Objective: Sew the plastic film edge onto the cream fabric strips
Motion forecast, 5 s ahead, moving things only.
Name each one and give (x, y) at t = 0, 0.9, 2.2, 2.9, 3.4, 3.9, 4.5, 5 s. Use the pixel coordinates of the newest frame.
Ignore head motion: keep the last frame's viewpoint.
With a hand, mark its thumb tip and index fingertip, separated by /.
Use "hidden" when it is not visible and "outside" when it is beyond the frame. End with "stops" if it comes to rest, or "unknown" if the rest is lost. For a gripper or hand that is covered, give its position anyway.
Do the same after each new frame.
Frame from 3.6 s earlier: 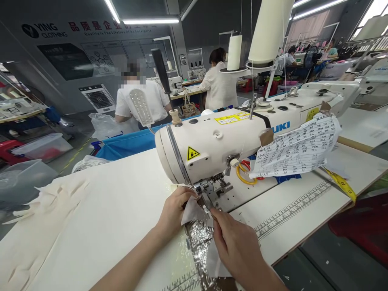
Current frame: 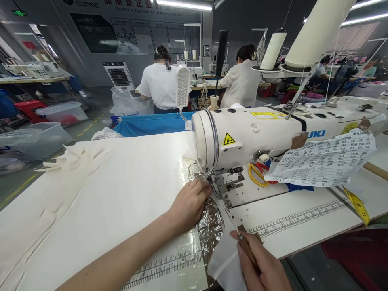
sheer cream fabric piece: (226, 242) (214, 234) (209, 215) (209, 215) (209, 211) (209, 211) (215, 238) (222, 243)
wooden-handled awl: hidden (230, 224) (223, 206) (222, 206) (223, 202) (223, 201) (236, 247) (237, 252)
left hand: (202, 196)/(213, 190) (204, 197)/(212, 188) (206, 184)/(209, 188) (207, 184)/(209, 188) (202, 188)/(208, 185) (199, 186)/(204, 188) (204, 195)/(215, 195) (210, 208)/(219, 194)

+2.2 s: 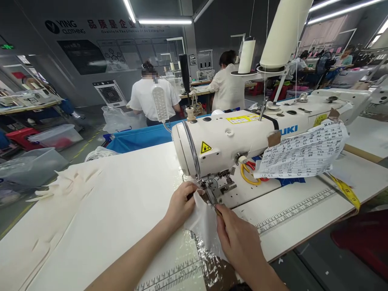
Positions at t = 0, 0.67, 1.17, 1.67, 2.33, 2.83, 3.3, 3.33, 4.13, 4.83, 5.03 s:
sheer cream fabric piece: (205, 222) (204, 222) (205, 217) (204, 218) (212, 245) (219, 249) (220, 244) (219, 245) (220, 238) (207, 227) (208, 227)
wooden-handled awl: (217, 211) (216, 211) (217, 206) (217, 205) (232, 251) (234, 256) (236, 261) (236, 261) (228, 243) (220, 227) (222, 230)
left hand: (199, 190)/(203, 194) (200, 191)/(203, 195) (196, 195)/(201, 192) (193, 194)/(198, 195) (198, 203)/(210, 200) (205, 214)/(213, 199) (206, 216)/(211, 197) (206, 216)/(211, 197) (211, 224)/(213, 203) (196, 204)/(203, 192) (200, 208)/(206, 196)
right hand: (223, 217)/(215, 208) (221, 216)/(214, 207) (220, 217)/(213, 205) (221, 217)/(214, 206) (235, 256)/(225, 245) unknown

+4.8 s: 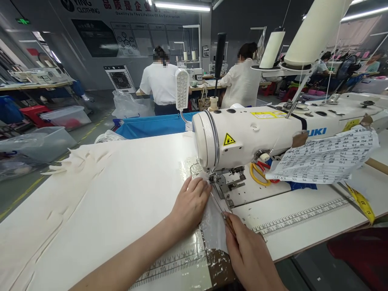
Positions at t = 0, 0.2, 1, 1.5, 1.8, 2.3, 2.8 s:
sheer cream fabric piece: (213, 220) (215, 220) (222, 208) (221, 204) (220, 200) (201, 179) (197, 173)
wooden-handled awl: (228, 221) (229, 225) (250, 235) (251, 236) (251, 236) (249, 233) (224, 227)
left hand: (203, 197)/(211, 186) (207, 201)/(214, 190) (218, 217)/(221, 198) (218, 219)/(222, 198) (218, 219)/(222, 199) (217, 212)/(219, 194) (211, 203)/(215, 191)
right hand: (231, 229)/(222, 215) (230, 233)/(221, 217) (244, 239)/(237, 222) (246, 240)/(238, 223) (245, 239)/(238, 223) (247, 234)/(242, 216) (220, 220)/(213, 210)

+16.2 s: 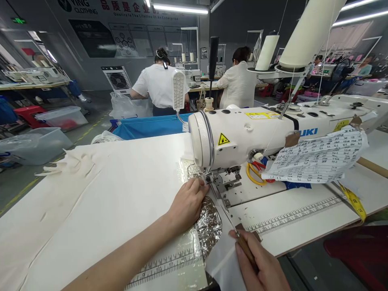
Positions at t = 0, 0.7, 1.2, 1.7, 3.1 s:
sheer cream fabric piece: (224, 247) (213, 235) (205, 241) (210, 220) (207, 214)
wooden-handled awl: (241, 242) (229, 222) (214, 239) (227, 215) (220, 203)
left hand: (201, 193)/(211, 186) (203, 197)/(211, 190) (207, 196)/(209, 195) (205, 184)/(206, 189) (205, 185)/(206, 187)
right hand: (236, 244)/(229, 231) (226, 223)/(218, 213) (216, 247)/(204, 229) (229, 219)/(223, 205) (224, 210)/(218, 199)

